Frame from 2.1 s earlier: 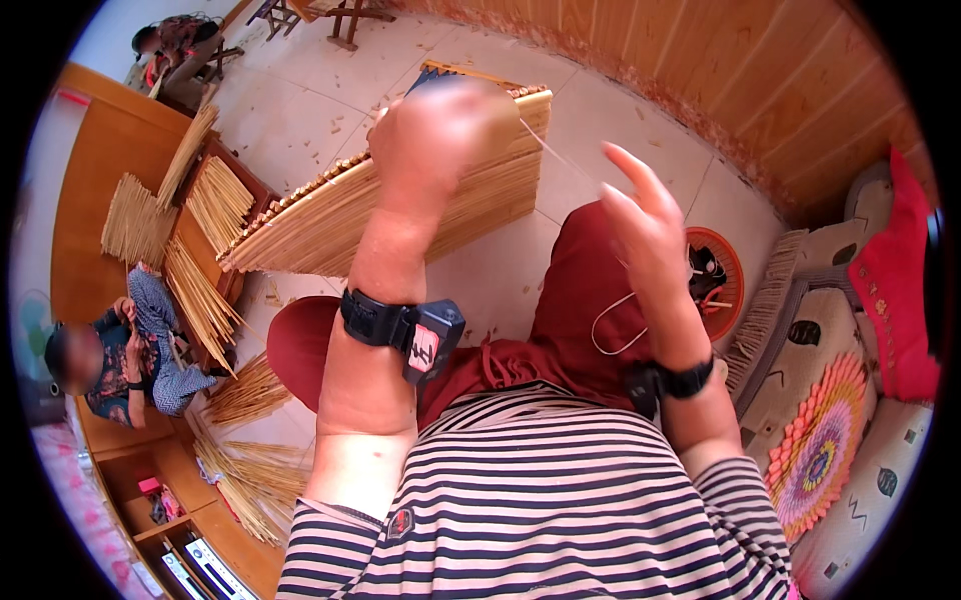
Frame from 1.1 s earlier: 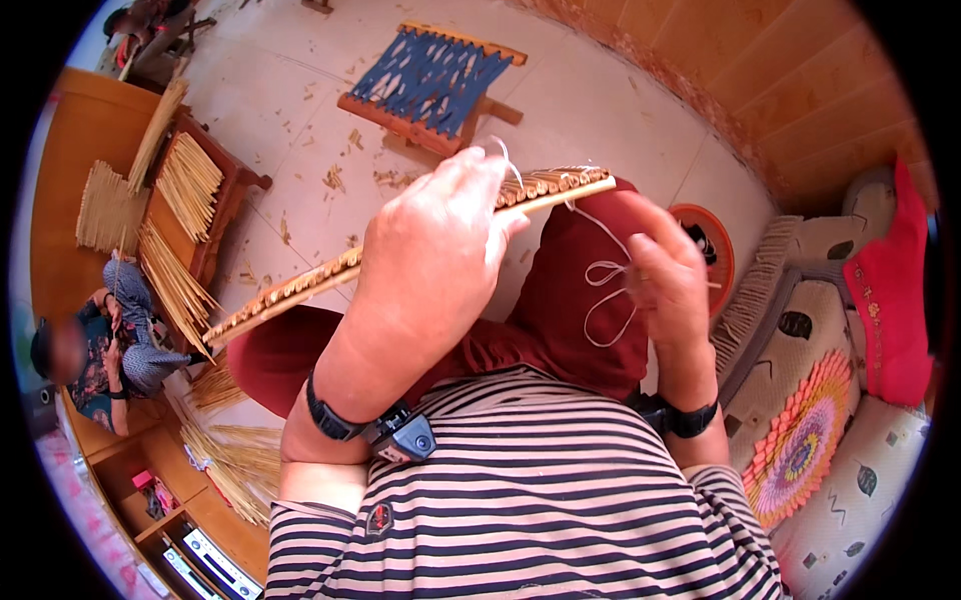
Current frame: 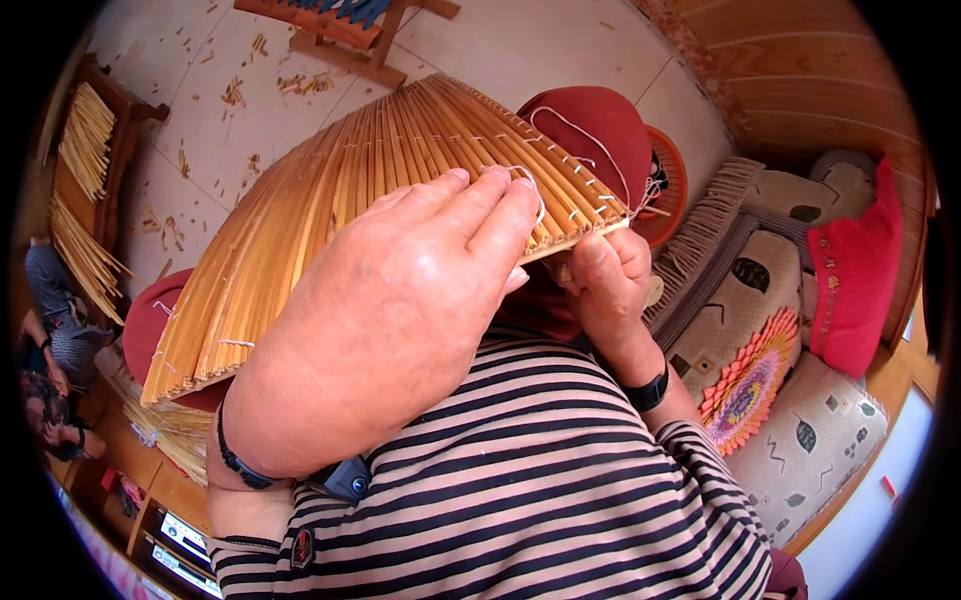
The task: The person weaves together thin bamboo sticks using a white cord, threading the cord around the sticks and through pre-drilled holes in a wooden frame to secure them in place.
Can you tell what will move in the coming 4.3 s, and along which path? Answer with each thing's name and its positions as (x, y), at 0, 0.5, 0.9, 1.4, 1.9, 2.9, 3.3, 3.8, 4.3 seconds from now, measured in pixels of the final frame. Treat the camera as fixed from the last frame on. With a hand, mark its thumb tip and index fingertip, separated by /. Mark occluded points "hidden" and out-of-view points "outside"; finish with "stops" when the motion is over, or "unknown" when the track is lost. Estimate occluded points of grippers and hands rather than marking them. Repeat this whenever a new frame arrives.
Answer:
woven bamboo stick panel: (357, 177) (393, 114) (324, 90) (254, 88) (263, 83) (374, 82) (354, 48) (170, 152) (257, 131)
white cord: (604, 150) (676, 209) (647, 193) (613, 162) (620, 162) (659, 202) (581, 184) (583, 170) (506, 121)
left hand: (500, 275)/(532, 182) (483, 208)/(516, 134) outside outside outside (474, 188)/(504, 109) (456, 142)/(484, 66) outside outside
right hand: (591, 232)/(561, 268) (572, 166)/(539, 202) outside/(481, 22) outside outside (508, 206)/(505, 200) (635, 240)/(612, 154) (699, 153)/(681, 111) (501, 15)/(502, 17)

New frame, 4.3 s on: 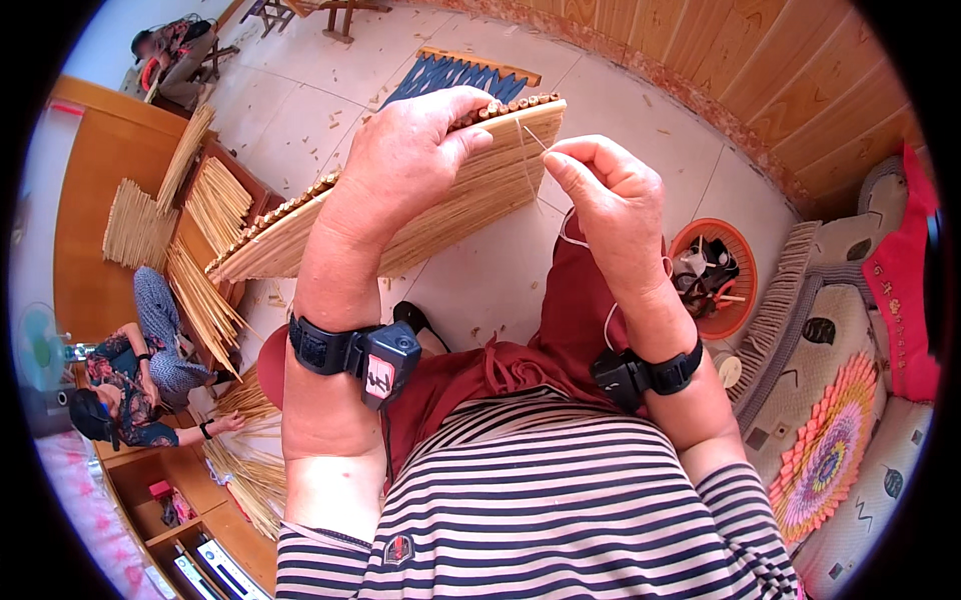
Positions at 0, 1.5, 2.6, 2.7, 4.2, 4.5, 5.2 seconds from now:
woven bamboo stick panel: (413, 228) (408, 198) (414, 197) (414, 200) (361, 222) (378, 243) (464, 265)
white cord: (563, 225) (509, 114) (649, 259) (649, 259) (648, 261) (667, 266) (686, 293)
metal sewing needle: (533, 138) (507, 105) (511, 139) (512, 139) (527, 139) (547, 180) hidden
left hand: (477, 127)/(482, 101) (458, 96)/(459, 76) (459, 97)/(459, 81) (460, 97)/(459, 81) (488, 131)/(506, 105) (507, 179)/(533, 148) (564, 327)/(586, 255)
right hand: (549, 159)/(551, 159) (521, 144)/(524, 133) (517, 150)/(507, 107) (518, 148)/(507, 106) (534, 160)/(525, 142) (557, 195)/(546, 190) (614, 317)/(599, 319)

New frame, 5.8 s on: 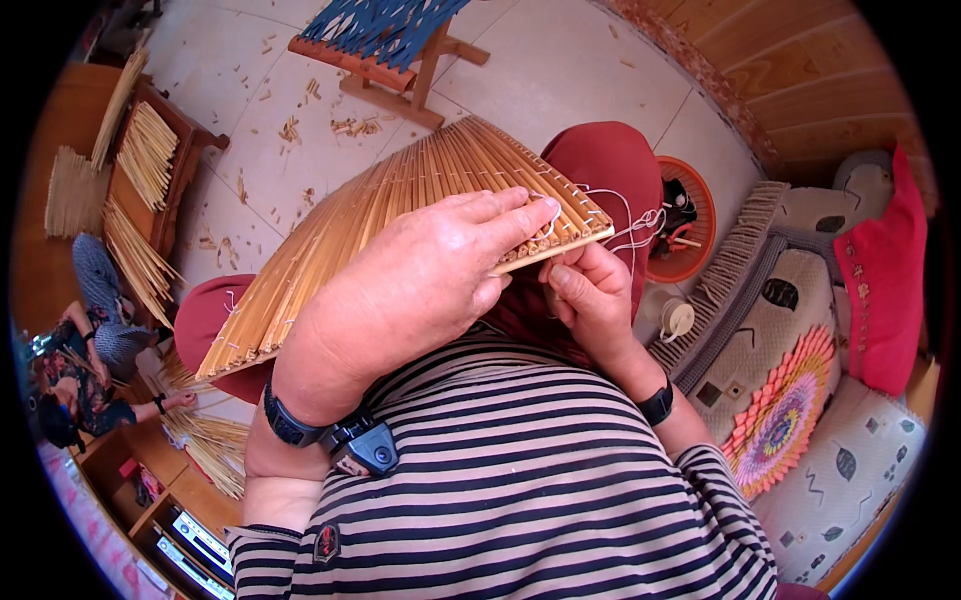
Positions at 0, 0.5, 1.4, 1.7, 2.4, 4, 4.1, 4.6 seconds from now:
woven bamboo stick panel: (383, 202) (396, 197) (387, 202) (385, 210) (358, 194) (253, 167) (254, 164) (293, 187)
white cord: (634, 225) (636, 223) (635, 221) (637, 224) (615, 223) (489, 242) (489, 241) (497, 227)
left hand: (498, 267)/(552, 199) (496, 255)/(554, 200) (488, 246)/(547, 196) (500, 255)/(549, 209) (450, 248)/(510, 204) (289, 272)/(290, 256) (288, 269)/(288, 258) (275, 86)/(264, 73)
right hand: (555, 263)/(546, 269) (554, 253)/(541, 257) (567, 221)/(553, 218) (582, 207)/(552, 218) (578, 234)/(548, 222) (339, 270)/(345, 262) (341, 269)/(347, 261) (342, 248)/(332, 241)

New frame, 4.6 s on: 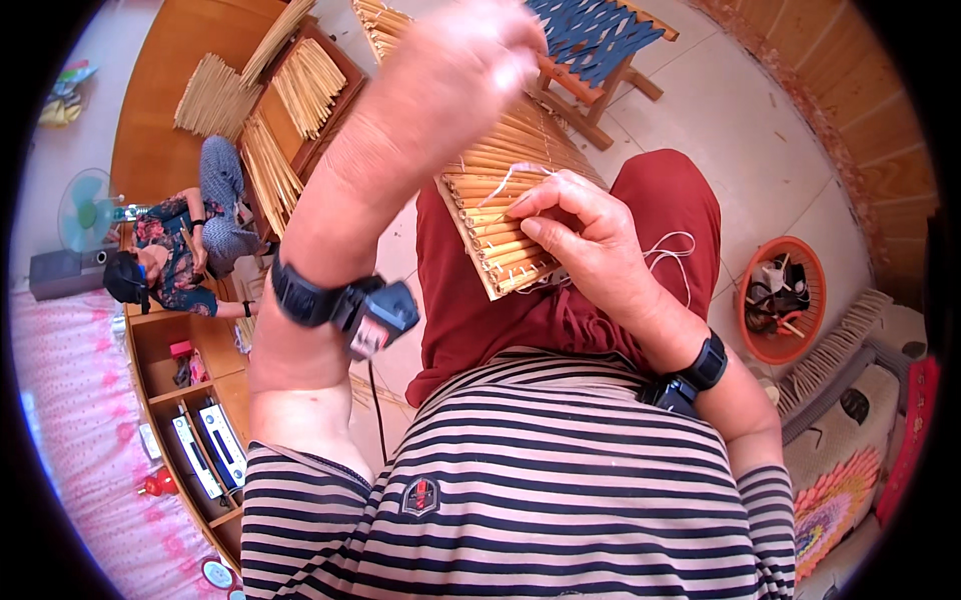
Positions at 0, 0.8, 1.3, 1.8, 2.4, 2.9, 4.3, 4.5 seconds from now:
woven bamboo stick panel: (495, 157) (471, 137) (472, 168) (495, 192) (493, 180) (473, 162) (465, 166) (469, 153)
white cord: (664, 252) (647, 250) (637, 257) (636, 179) (585, 243) (496, 219) (509, 212) (533, 227)
left hand: (513, 65)/(505, 51) (488, 213)/(505, 218) (476, 211)/(489, 224) (463, 213)/(474, 220) (444, 284)/(460, 294) (457, 202)/(443, 229) (529, 312)/(438, 186) (554, 313)/(482, 164)
right hand: (526, 225)/(520, 216) (500, 218)/(499, 210) (490, 204)/(498, 202) (848, 138)/(855, 169) (713, 251)/(705, 240) (515, 217)/(533, 220) (537, 225)/(541, 222) (567, 246)/(569, 254)

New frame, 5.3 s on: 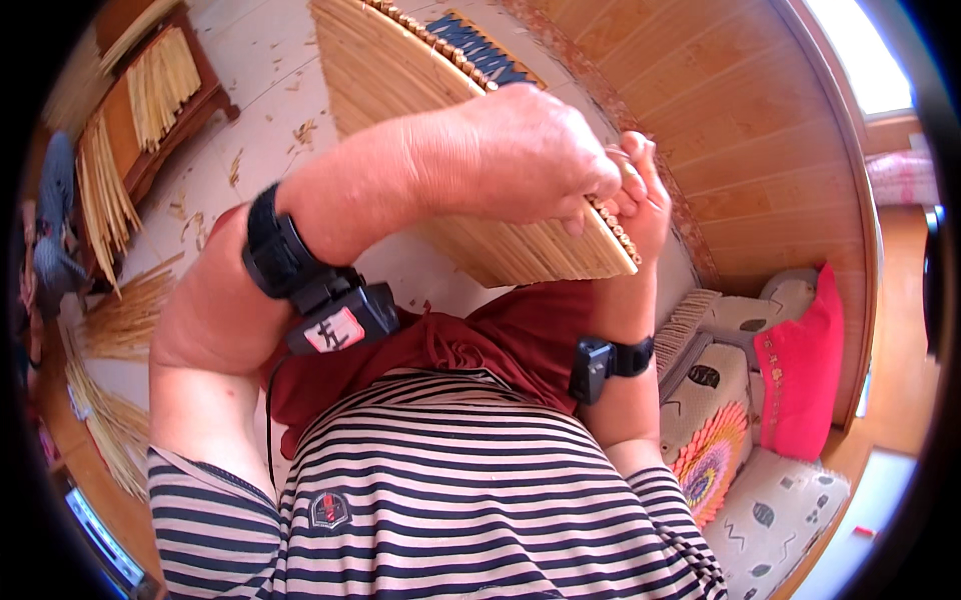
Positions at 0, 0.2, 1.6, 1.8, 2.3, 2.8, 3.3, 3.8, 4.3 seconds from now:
woven bamboo stick panel: (428, 102) (466, 94) (401, 188) (458, 281) (465, 317) (474, 308) (466, 304) (452, 302) (449, 300)
white cord: (616, 153) (624, 139) (543, 234) (529, 314) (524, 363) (524, 365) (521, 366) (511, 371) (499, 370)
left hand: (566, 220)/(576, 192) (583, 193)/(596, 177) (536, 298)/(561, 268) (472, 338)/(485, 308) (477, 410)/(464, 351) (486, 401)/(471, 345) (484, 401)/(470, 346) (477, 397)/(470, 353) (487, 383)/(481, 348)
right hand: (650, 137)/(642, 154) (657, 127)/(647, 141) (581, 191)/(563, 194) (575, 208)/(553, 205) (549, 356)/(563, 349) (568, 357)/(551, 357) (568, 349)/(549, 348) (553, 355)/(534, 352) (548, 347)/(532, 349)

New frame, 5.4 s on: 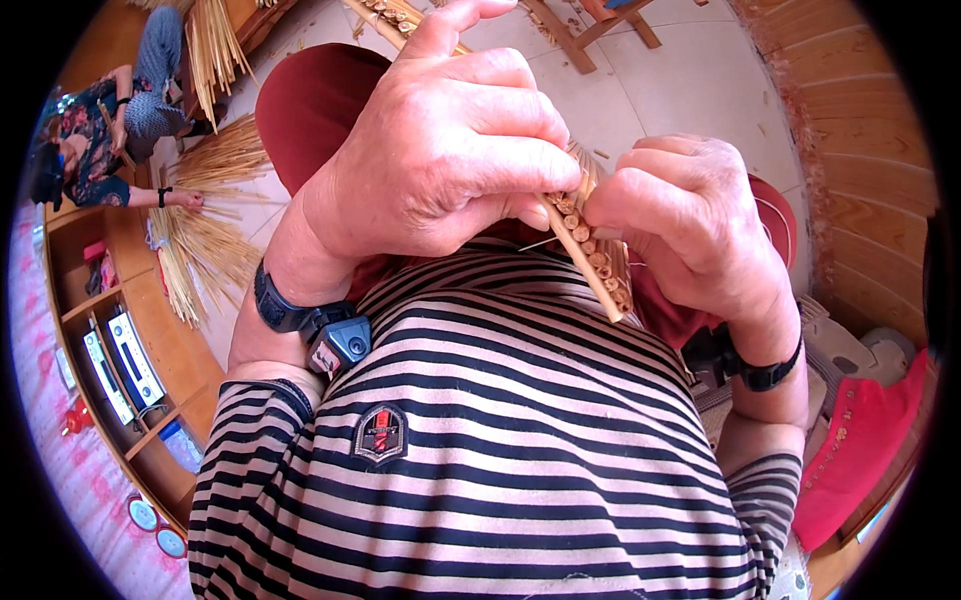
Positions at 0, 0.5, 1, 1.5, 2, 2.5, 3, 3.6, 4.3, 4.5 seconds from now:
woven bamboo stick panel: (571, 202) (586, 91) (596, 54) (592, 48) outside outside outside (542, 3) outside outside
white cord: (781, 222) (770, 207) (757, 188) (777, 196) (771, 142) (759, 90) (744, 43) (755, 65) (803, 127) (800, 135)
metal sewing needle: (541, 243) (698, 91) (720, 50) (731, 45) hidden hidden hidden (754, 72) (855, 278) (849, 267)
left hand: (549, 212)/(569, 180) (686, 57)/(699, 38) (705, 21)/(720, 12) (719, 19)/(731, 4) outside outside (738, 11)/(737, 0) (752, 40)/(740, 31) outside (744, 11)/outside
right hand: (601, 221)/(607, 212) (750, 79)/(750, 76) (754, 43)/(758, 45) (807, 38)/(785, 3) (738, 6)/(753, 3) outside (781, 87)/(754, 84) (736, 84)/(730, 116) (846, 303)/(844, 296) (856, 304)/(854, 297)

